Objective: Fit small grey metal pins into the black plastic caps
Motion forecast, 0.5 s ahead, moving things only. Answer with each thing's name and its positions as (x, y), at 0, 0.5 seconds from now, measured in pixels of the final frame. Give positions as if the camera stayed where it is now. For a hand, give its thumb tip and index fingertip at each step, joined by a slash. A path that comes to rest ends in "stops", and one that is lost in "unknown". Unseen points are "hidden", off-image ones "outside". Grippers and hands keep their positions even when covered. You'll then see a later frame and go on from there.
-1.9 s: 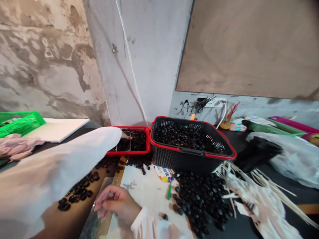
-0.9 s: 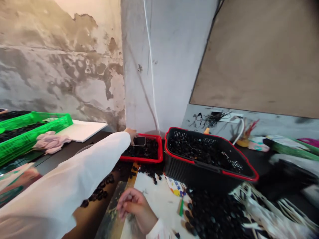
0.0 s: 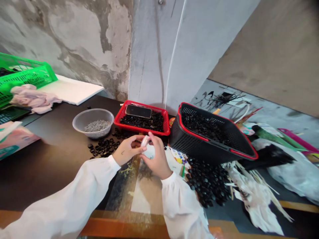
white earbud charging case: (146, 141) (143, 150)
left hand: (147, 149)/(145, 138) (141, 159)/(145, 143)
right hand: (143, 152)/(149, 134) (145, 153)/(145, 143)

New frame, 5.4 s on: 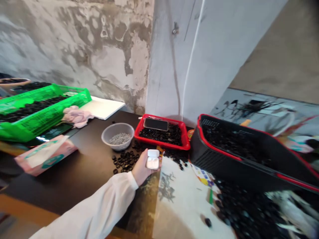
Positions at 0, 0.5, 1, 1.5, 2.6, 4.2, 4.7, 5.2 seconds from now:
left hand: (149, 148)/(158, 153) (146, 147)/(155, 149) (148, 150)/(153, 148) (154, 156)/(159, 154) (154, 156)/(157, 154) (181, 105)/(181, 105) unknown

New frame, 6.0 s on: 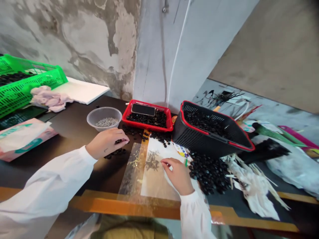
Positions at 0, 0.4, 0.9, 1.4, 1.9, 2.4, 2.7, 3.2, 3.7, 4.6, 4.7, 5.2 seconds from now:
black plastic cap base: hidden hidden hidden hidden hidden hidden hidden hidden hidden (140, 141) (139, 141) (147, 149)
left hand: (128, 142)/(129, 143) (138, 123)/(140, 118) (148, 115)/(149, 106) (147, 117)/(147, 107) (133, 146)/(131, 143) (140, 171)/(148, 152) (154, 179)/(163, 159) (156, 167)/(160, 158) (142, 142)/(141, 138) (143, 141)/(144, 139) (144, 142)/(145, 140) (151, 151)/(151, 149)
right hand: (164, 164)/(160, 163) (160, 164)/(156, 163) (174, 169)/(170, 166) (173, 170)/(168, 168) (168, 162)/(164, 159) (199, 155)/(193, 150) (183, 186)/(179, 180) (182, 167)/(179, 164) (177, 160)/(176, 161) (175, 156)/(173, 155) (175, 153)/(172, 151) (170, 163)/(168, 161)

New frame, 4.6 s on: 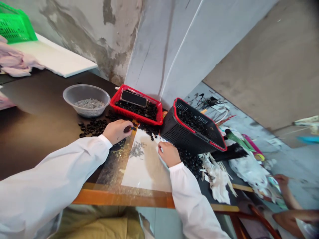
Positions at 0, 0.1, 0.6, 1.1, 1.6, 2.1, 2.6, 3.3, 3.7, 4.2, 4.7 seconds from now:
black plastic cap base: (128, 129) (127, 129) (134, 138) (139, 140) (139, 140) (139, 142) (145, 141) (147, 141) (147, 141) (142, 143) (141, 142)
round black plastic cap: hidden hidden hidden hidden hidden hidden hidden (128, 134) (139, 138) (140, 143) (140, 142)
left hand: (131, 129)/(133, 127) (132, 131)/(133, 128) (138, 141)/(139, 138) (140, 143)/(139, 140) (139, 142)/(140, 139) (140, 143)/(140, 141) (141, 143)/(142, 144) (129, 137)/(131, 133) (140, 141)/(140, 136) (140, 145)/(140, 141) (141, 144)/(141, 140)
right hand: (161, 147)/(159, 147) (161, 144)/(159, 142) (155, 153)/(154, 152) (150, 145)/(148, 145) (145, 143)/(143, 143) (145, 142)/(142, 143) (143, 142)/(143, 139) (145, 142)/(146, 138) (148, 139)/(146, 140) (141, 144)/(143, 142) (140, 144)/(142, 142)

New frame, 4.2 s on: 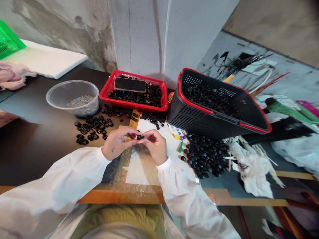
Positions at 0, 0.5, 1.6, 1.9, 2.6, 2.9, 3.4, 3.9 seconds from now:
right hand: (139, 139)/(142, 136) (138, 139)/(142, 137) (138, 139)/(143, 137) (138, 140)/(141, 137) (138, 140)/(141, 135) (138, 140)/(137, 135) (138, 139)/(135, 133) (138, 140)/(139, 136)

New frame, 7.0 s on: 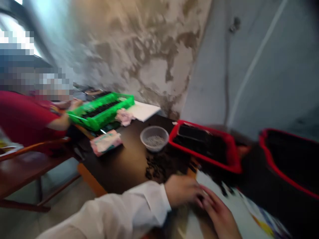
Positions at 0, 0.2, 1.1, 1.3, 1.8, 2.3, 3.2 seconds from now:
black plastic cap base: hidden (202, 207) (203, 217) (204, 214) (205, 211) stops
round black plastic cap: hidden (202, 207) (203, 217) (204, 214) (205, 211) stops
left hand: (205, 208)/(204, 199) (206, 216)/(206, 201) (205, 219)/(208, 213) (205, 222)/(212, 213) (207, 217)/(210, 210) (207, 216)/(214, 208) (206, 218)/(210, 211)
right hand: (201, 198)/(197, 188) (204, 208)/(198, 191) (205, 223)/(197, 200) (207, 222)/(198, 194) (210, 207)/(204, 220) (213, 207)/(204, 218) (213, 215)/(194, 206)

